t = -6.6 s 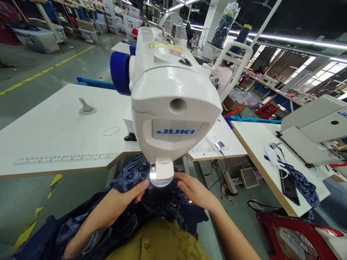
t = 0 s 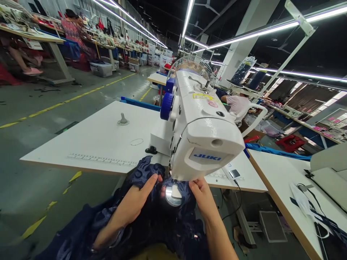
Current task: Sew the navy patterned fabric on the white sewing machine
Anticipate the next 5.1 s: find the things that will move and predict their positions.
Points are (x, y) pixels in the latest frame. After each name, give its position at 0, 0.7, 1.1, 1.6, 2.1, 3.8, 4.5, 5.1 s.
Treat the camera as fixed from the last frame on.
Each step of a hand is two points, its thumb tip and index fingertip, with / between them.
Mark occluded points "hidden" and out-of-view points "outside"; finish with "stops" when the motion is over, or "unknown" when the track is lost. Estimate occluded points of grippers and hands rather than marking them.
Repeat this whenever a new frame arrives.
navy patterned fabric garment: (152, 213) (149, 218) (152, 220) (164, 222) (164, 225) hidden (168, 217) (167, 217)
left hand: (158, 175)/(161, 179) (154, 178)/(159, 181) (156, 179)/(159, 180) (168, 207)/(164, 222) (164, 214)/(160, 213) unknown
right hand: (188, 181)/(188, 180) (188, 181)/(187, 181) (193, 209)/(194, 210) (186, 208)/(176, 204) (180, 221)/(184, 226) (202, 156)/(200, 157) (188, 181)/(187, 180) (188, 184)/(181, 182)

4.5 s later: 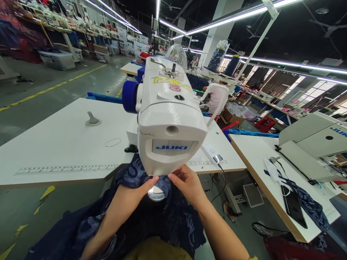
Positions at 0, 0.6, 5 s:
left hand: (158, 174)/(155, 167) (158, 175)/(153, 172) (134, 181)/(131, 184)
right hand: (169, 175)/(168, 174) (169, 178)/(162, 177) (183, 216)/(179, 209)

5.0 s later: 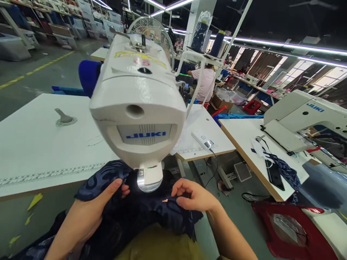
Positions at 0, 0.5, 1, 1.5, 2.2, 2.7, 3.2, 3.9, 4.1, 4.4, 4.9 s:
navy patterned fabric garment: (138, 208) (138, 211) (131, 223) (135, 211) (139, 207) (142, 205) (141, 206) stops
left hand: (121, 179)/(119, 181) (134, 193)/(125, 212) (138, 203)/(137, 204) (138, 175)/(135, 169) (139, 164)/(143, 164) (143, 167)/(139, 154) (141, 165)/(140, 160) unknown
right hand: (176, 203)/(172, 196) (161, 189)/(153, 186) (144, 221)/(139, 220) (161, 172)/(167, 177) (160, 169)/(165, 173) (169, 140)/(167, 142) unknown

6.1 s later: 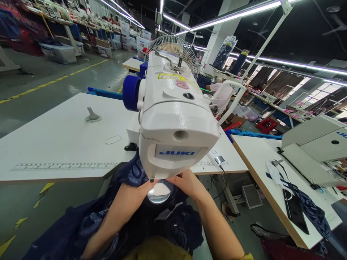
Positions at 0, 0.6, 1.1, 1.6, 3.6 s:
right hand: (166, 176)/(166, 169) (176, 177)/(172, 171) (175, 178)/(173, 173) (174, 178)/(173, 174) (176, 189)/(175, 186)

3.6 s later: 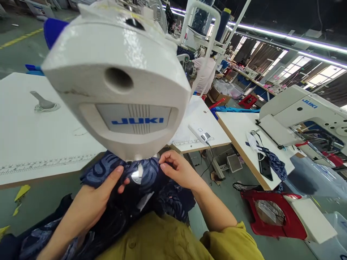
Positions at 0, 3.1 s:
left hand: (123, 164)/(120, 186) (138, 159)/(129, 147)

